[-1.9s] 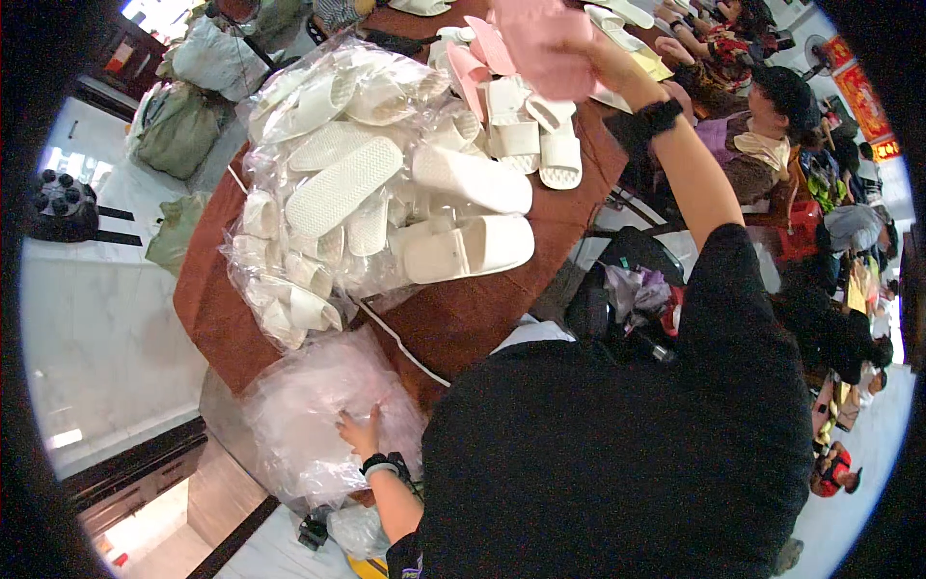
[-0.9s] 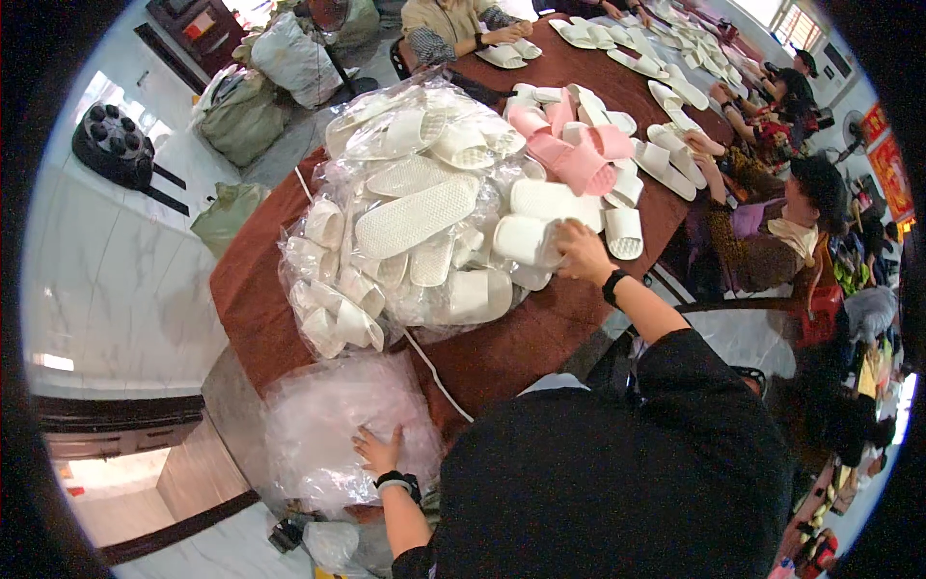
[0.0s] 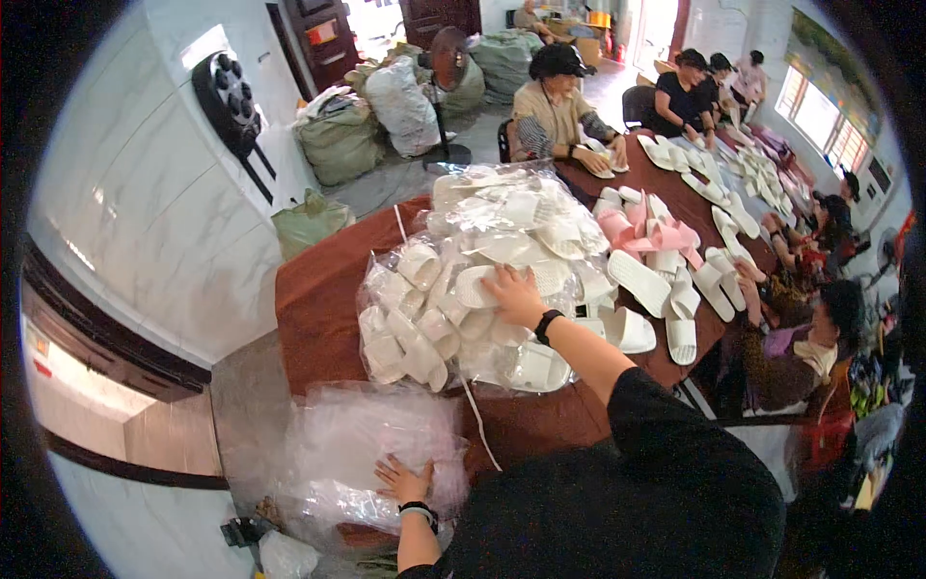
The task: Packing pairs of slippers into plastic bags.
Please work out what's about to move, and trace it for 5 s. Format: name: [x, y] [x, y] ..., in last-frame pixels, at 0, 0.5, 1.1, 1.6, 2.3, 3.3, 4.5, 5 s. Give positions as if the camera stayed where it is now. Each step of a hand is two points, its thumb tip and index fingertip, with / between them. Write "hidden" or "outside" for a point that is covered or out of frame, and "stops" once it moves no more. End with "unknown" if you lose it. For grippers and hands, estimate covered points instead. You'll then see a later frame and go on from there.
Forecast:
clear plastic bag: [506, 285] [522, 296] [546, 387] [532, 337] [362, 422] [366, 444] stops
pair of white slippers: [506, 285] [523, 288] [539, 380] [538, 366] [518, 386] stops
clear plastic bag: hidden hidden hidden [546, 226] [546, 226] [563, 196] [497, 286] [517, 319]
pair of white slippers: hidden hidden hidden [546, 226] [546, 226] [564, 196] [496, 298] [516, 328]
left hand: [434, 465]/[386, 457] [419, 453]/[381, 439] [495, 398]/[486, 383] [443, 357]/[441, 352] [345, 475]/[350, 467] [347, 480]/[335, 489] [485, 413]/[443, 376] [539, 434]/[462, 362]
right hand: [501, 310]/[486, 278] [560, 255]/[543, 251] [585, 336]/[575, 333] [609, 279]/[594, 281] [452, 370]/[432, 331] [611, 181]/[626, 178] [510, 238]/[492, 228] [570, 263]/[548, 238]

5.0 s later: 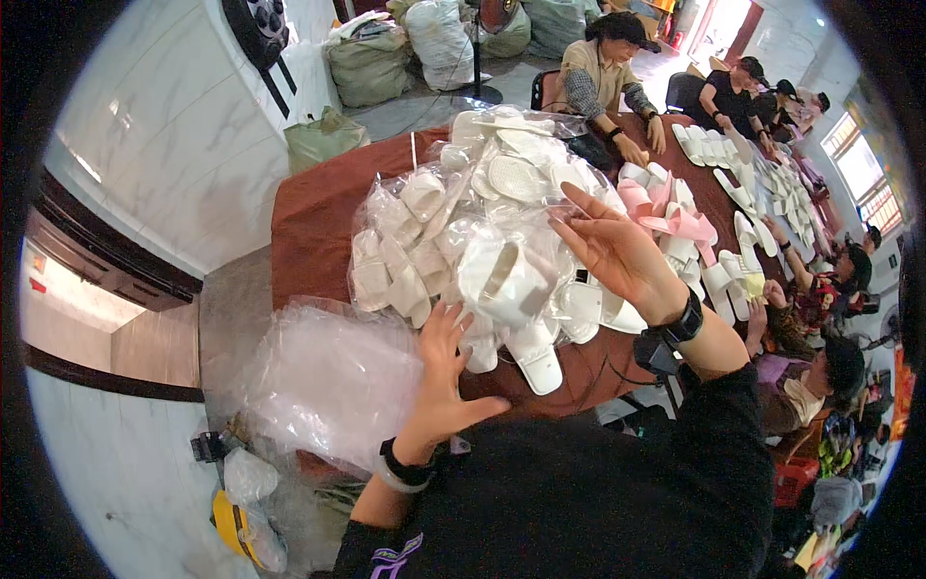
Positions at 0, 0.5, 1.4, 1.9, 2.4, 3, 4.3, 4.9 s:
clear plastic bag: [509, 268] [519, 253] [462, 286] [435, 307] [338, 380] [322, 383] stops
pair of white slippers: [506, 278] [516, 256] [494, 296] [470, 355] [443, 351] [443, 351] hidden hidden
clear plastic bag: [385, 275] [385, 275] [385, 275] [385, 275] [385, 275] [379, 273] [495, 316] [510, 319]
pair of white slippers: [385, 275] [385, 275] [385, 275] [385, 275] [385, 275] [381, 272] [503, 314] [509, 316]
left hand: [509, 398]/[442, 303] [415, 279]/[414, 270] [280, 323]/[272, 310] [340, 369]/[324, 326] [289, 417]/[295, 414] [286, 413]/[259, 422] [447, 312]/[452, 313] [428, 311]/[443, 293]
right hand: [579, 219]/[559, 187] [636, 218]/[633, 215] [627, 207]/[614, 204] [557, 243]/[545, 247] [439, 376]/[431, 342] [412, 276]/[420, 247] [562, 366]/[573, 329] [549, 394]/[561, 372]

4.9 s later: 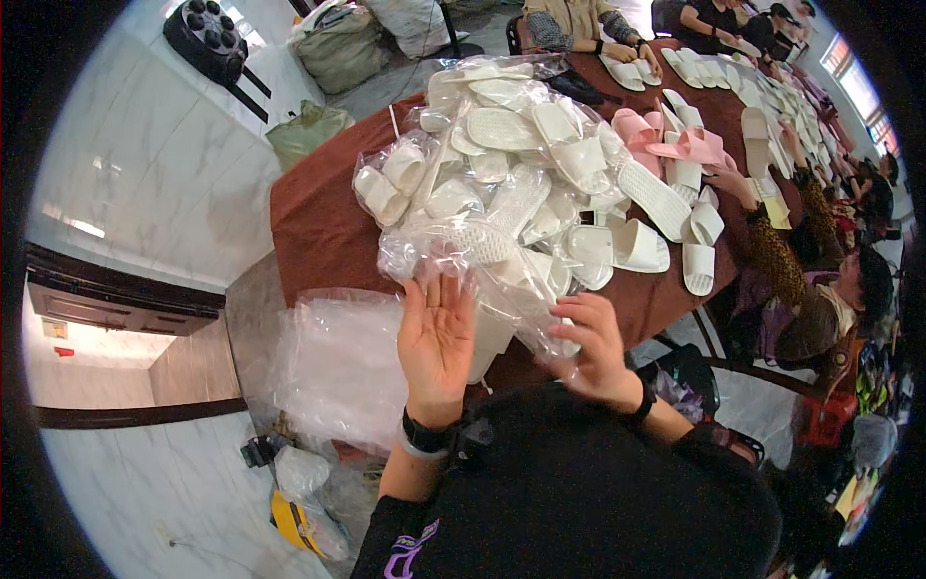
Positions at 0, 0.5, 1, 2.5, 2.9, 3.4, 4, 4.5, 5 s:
clear plastic bag: [485, 282] [474, 328] [393, 401] [342, 368] [342, 368] [342, 368] [342, 368] hidden hidden
pair of white slippers: [499, 275] [504, 322] [475, 360] [527, 346] [527, 346] [527, 346] [527, 346] hidden hidden
clear plastic bag: [518, 203] [518, 203] [518, 203] [518, 203] [507, 225] [485, 214] [528, 230] [518, 214] [524, 118]
pair of white slippers: [518, 203] [518, 203] [518, 203] [518, 203] [509, 224] [494, 220] [525, 220] [517, 217] [526, 215]
left hand: [402, 287]/[414, 265] [402, 329]/[393, 318] [292, 454]/[282, 435] [294, 417]/[282, 435] [377, 345]/[339, 335] [441, 290]/[419, 274] [509, 244]/[472, 226] [461, 186]/[451, 186] [377, 127]/[366, 118]
right hand: [550, 355]/[556, 331] [577, 288]/[567, 278] [643, 307]/[621, 286] [430, 299]/[411, 276] [496, 220]/[496, 207] [554, 221]/[551, 215] [601, 197]/[602, 189] [546, 136]/[541, 139] [642, 39]/[624, 35]

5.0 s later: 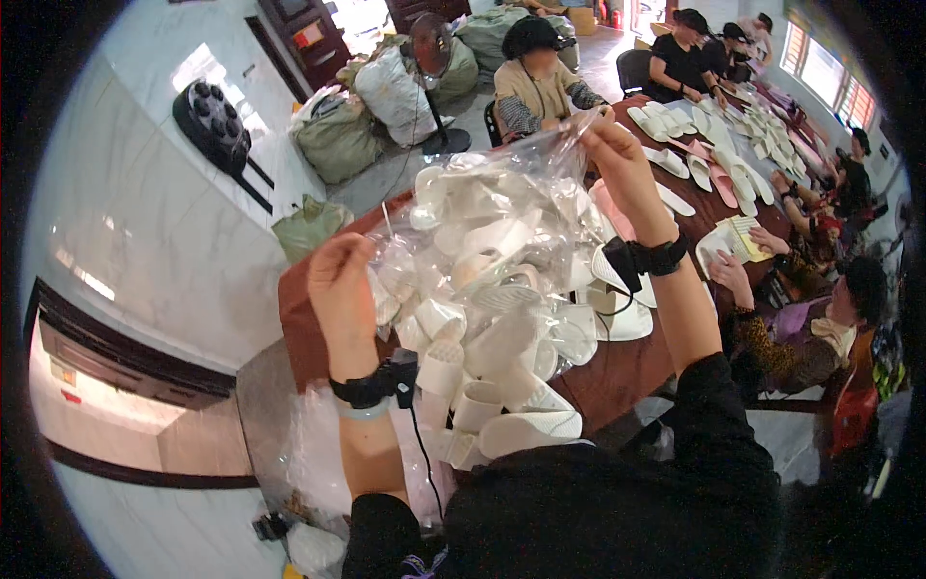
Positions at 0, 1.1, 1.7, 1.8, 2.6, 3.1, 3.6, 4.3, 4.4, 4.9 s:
clear plastic bag: [485, 232] [309, 471] [329, 458] [333, 456] [335, 445] [335, 445] [335, 445] [335, 445] hidden hidden
pair of white slippers: [499, 311] [528, 368] stops
clear plastic bag: [434, 321] [434, 321] [434, 321] [434, 321] [434, 321] [433, 323] [441, 305] [446, 283] [440, 277] [334, 381]
pair of white slippers: [434, 321] [434, 321] [434, 321] [434, 321] [434, 321] [435, 322] [447, 311] [458, 300] [457, 303] [411, 360]
left hand: [368, 247]/[358, 240] [334, 493]/[341, 484] [352, 497]/[359, 489] [355, 495]/[363, 488] unknown
right hand: [581, 136]/[567, 133] [379, 455]/[349, 452] [424, 456]/[383, 447] [428, 451]/[384, 441] [493, 435]/[453, 419] [453, 324]/[461, 290] [451, 276]/[451, 261] [489, 177]/[484, 174] [496, 172]/[488, 165] [375, 304]/[358, 262]

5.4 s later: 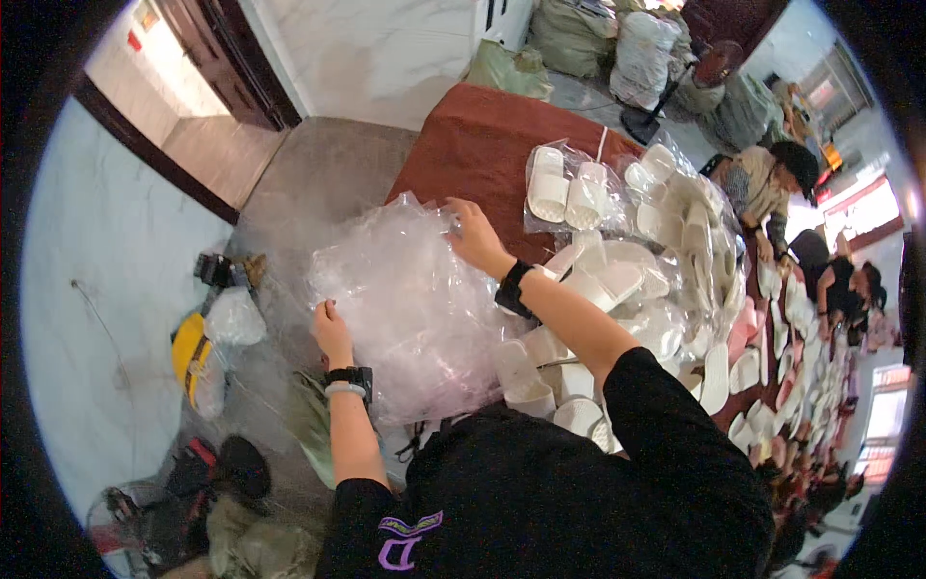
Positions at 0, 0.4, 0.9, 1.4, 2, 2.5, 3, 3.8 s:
clear plastic bag: [567, 190] [567, 190] [573, 191] [590, 165] [599, 131] [459, 231] [443, 298] [411, 297]
pair of white slippers: [567, 190] [567, 190] [574, 194] [586, 167] [595, 203] [585, 196] stops
left hand: [329, 302]/[331, 303] [349, 304]/[346, 306] [353, 307]/[333, 301] [376, 299]/[347, 273] [394, 330]/[363, 303] [352, 321]/[381, 303] [407, 381]/[380, 303] [344, 311]/[337, 313]
right hand: [445, 234]/[447, 199] [475, 314]/[456, 268] [587, 227]/[588, 222] [624, 107]/[625, 102] [641, 55]/[648, 55] [472, 313]/[463, 314] [399, 215]/[397, 208] [624, 341]/[638, 319]

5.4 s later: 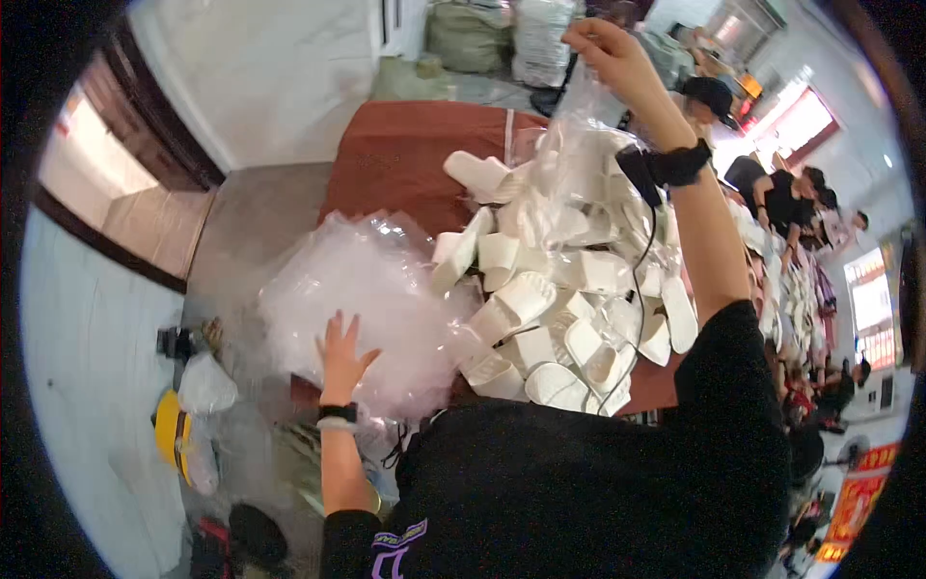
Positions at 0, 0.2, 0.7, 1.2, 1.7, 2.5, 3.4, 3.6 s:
clear plastic bag: [567, 166] [536, 134] [449, 220] [391, 256] [427, 308] stops
pair of white slippers: [557, 203] [506, 237] [487, 224] [487, 224] [487, 224] [487, 224] [487, 224] hidden
clear plastic bag: hidden hidden hidden [603, 258] [597, 273] [640, 225] [685, 205] [697, 256]
pair of white slippers: hidden hidden hidden [603, 258] [593, 271] [637, 246] [693, 298] [693, 298]
left hand: [380, 356]/[355, 315] [397, 322]/[379, 278] [379, 296]/[352, 268] [321, 323]/[315, 315] [300, 316]/[284, 309] [399, 356]/[371, 320] [596, 356]/[538, 241] [608, 311]/[580, 249]
right hand: [576, 41]/[568, 33] outside [435, 119]/[407, 87] [388, 292]/[369, 249] [639, 285]/[639, 288] [645, 165]/[641, 160] [756, 169]/[722, 179] [762, 234]/[730, 236]

